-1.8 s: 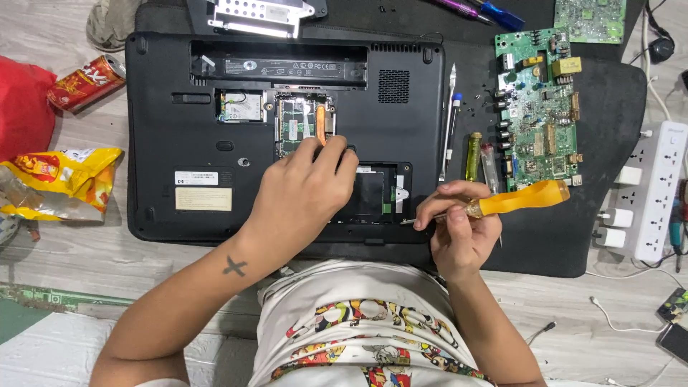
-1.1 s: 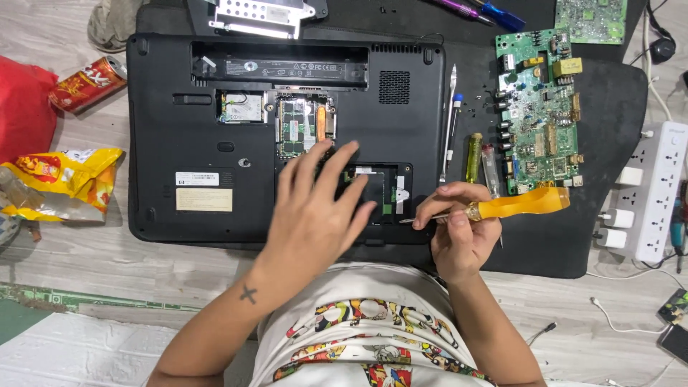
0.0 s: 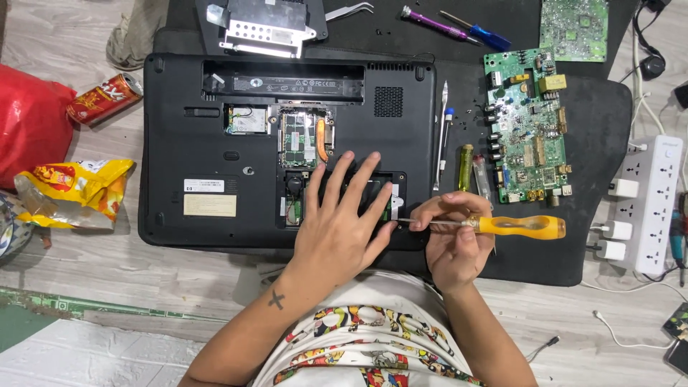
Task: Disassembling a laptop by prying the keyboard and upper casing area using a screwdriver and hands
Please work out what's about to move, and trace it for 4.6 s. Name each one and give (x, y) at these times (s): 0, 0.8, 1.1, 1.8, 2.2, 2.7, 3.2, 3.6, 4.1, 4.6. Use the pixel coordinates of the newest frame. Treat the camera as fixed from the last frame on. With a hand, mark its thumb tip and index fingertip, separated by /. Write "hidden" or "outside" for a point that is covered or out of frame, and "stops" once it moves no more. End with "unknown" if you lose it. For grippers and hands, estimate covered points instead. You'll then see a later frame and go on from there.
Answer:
orange-handled screwdriver: (495, 225) (497, 222) (472, 200) (464, 190) (462, 190) (472, 177) stops
left hand: (392, 222)/(390, 187) (165, 181)/(177, 172) (157, 162)/(125, 131) (166, 168)/(142, 135) (296, 212)/(298, 187) (405, 251)/(388, 203) (402, 250)/(386, 220) (399, 247)/(379, 229) (402, 253)/(378, 231) (392, 247)/(379, 227)
right hand: (464, 226)/(449, 203) (484, 233)/(458, 247) (450, 201)/(435, 217) (453, 192)/(439, 218) (447, 202)/(476, 234) (453, 201)/(474, 222) (410, 219)/(421, 200) (421, 214)/(428, 197) (420, 221)/(432, 195) (414, 220)/(429, 194)

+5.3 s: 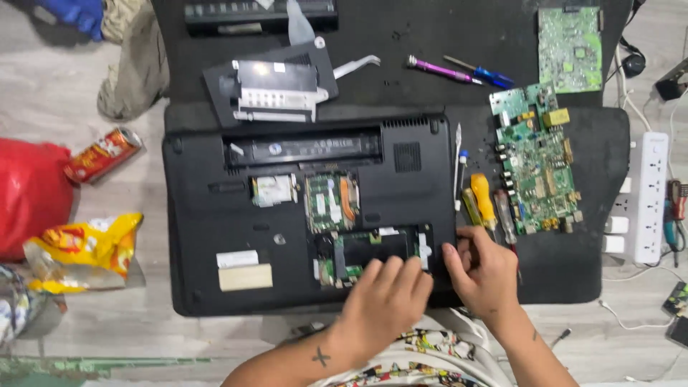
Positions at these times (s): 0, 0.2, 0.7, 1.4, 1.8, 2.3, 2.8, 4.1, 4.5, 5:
black laptop: (312, 215) (311, 219) (313, 217) (311, 244) (329, 287) (11, 228) (174, 266) (280, 229) (285, 225) (287, 225)
left hand: (420, 275)/(414, 293) (425, 275)/(413, 291) (415, 277)/(414, 282) (427, 347)/(419, 328) outside outside outside (133, 317)/(126, 289) (143, 295)/(131, 276) (143, 297)/(146, 284)
right hand: (448, 244)/(455, 238) (463, 244)/(457, 237) (459, 242)/(454, 234) (445, 269)/(407, 264) outside/(395, 335) (381, 358)/(319, 274) (402, 284)/(392, 247) (387, 328)/(389, 297) (387, 317)/(378, 296) (388, 325)/(378, 295)

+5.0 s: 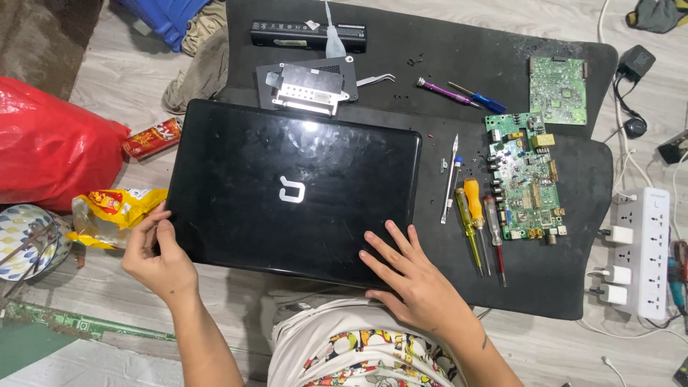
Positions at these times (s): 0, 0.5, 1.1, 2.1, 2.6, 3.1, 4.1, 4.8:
black laptop: (292, 191) (289, 191) (281, 191) (291, 182) (300, 146) stops
left hand: (162, 222)/(167, 212) (142, 220)/(144, 216) (163, 254)/(157, 200) (133, 133)/(113, 100) unknown
right hand: (366, 293)/(359, 252) (371, 297)/(369, 250) (376, 291)/(383, 248) (378, 268)/(393, 214) (379, 266)/(393, 209) (378, 265)/(391, 208) (379, 201)/(395, 159) (431, 167)/(427, 134)

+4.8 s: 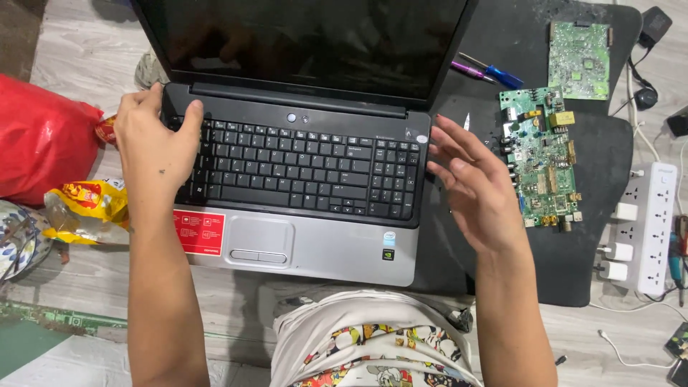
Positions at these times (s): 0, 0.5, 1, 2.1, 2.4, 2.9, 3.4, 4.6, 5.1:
left hand: (193, 104)/(156, 84) (192, 106)/(165, 79) (180, 91)/(169, 90) (172, 85)/(169, 82) (348, 201)/(353, 184) (412, 286)/(427, 245) stops
right hand: (451, 164)/(443, 123) (472, 156)/(449, 121) (427, 143)/(434, 107) (411, 124)/(422, 122) (413, 124)/(422, 120) (413, 122)/(422, 121) (414, 135)/(422, 119) (411, 127)/(425, 119) (408, 130)/(423, 118)

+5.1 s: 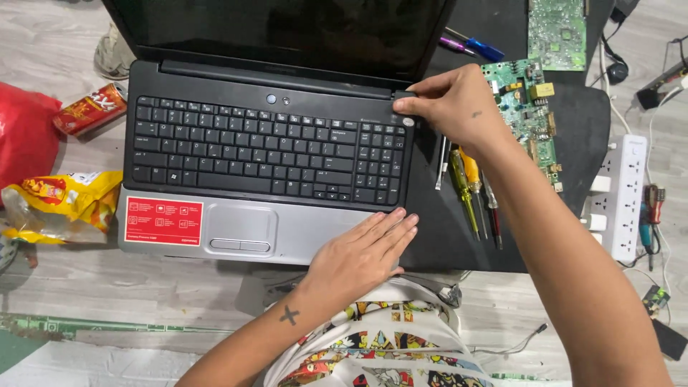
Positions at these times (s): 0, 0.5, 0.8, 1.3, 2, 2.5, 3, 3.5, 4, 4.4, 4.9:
left hand: (403, 264)/(415, 225) (408, 264)/(409, 239) (407, 263)/(409, 238) (407, 261)/(409, 238) (396, 246)/(403, 236) (166, 120)/(135, 100) (126, 110)/(127, 105) (169, 129)/(127, 96) (187, 181)/(134, 121) (177, 161)/(139, 117) (178, 164)/(139, 123)
right hand: (393, 103)/(408, 91) (397, 110)/(419, 105) (401, 105)/(420, 109) (445, 82)/(433, 99) (452, 163)/(439, 144) (414, 161)/(411, 147) (414, 177)/(418, 146) (402, 201)/(421, 152) (375, 202)/(423, 134) (391, 190)/(431, 133) (404, 187)/(437, 134)

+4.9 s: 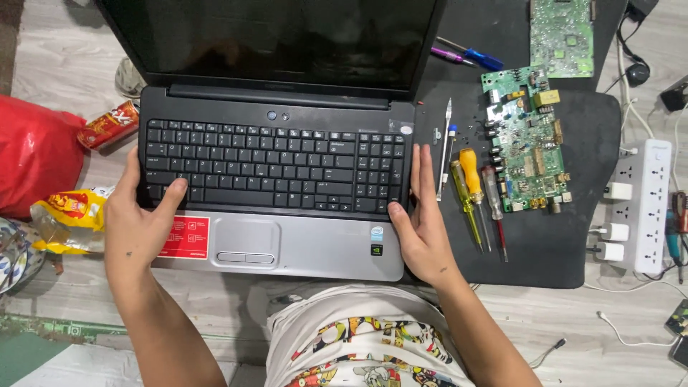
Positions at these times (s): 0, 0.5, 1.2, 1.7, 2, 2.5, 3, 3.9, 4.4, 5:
left hand: (179, 181)/(144, 143) (349, 144)/(340, 107) (353, 112)/(339, 102) (148, 66)/(142, 72) (142, 67)/(139, 85) (136, 62)/(135, 85) (137, 68)/(139, 93) (119, 71)/(141, 92) (215, 87)/(199, 87) (407, 189)/(390, 118)
right hand: (393, 202)/(426, 148) (387, 214)/(403, 161) (377, 215)/(383, 168) (395, 144)/(417, 101) (392, 114)/(401, 100) (388, 110)/(396, 102) (388, 110)/(395, 105) (411, 106)/(407, 102) (471, 151)/(464, 147) (459, 198)/(468, 178)

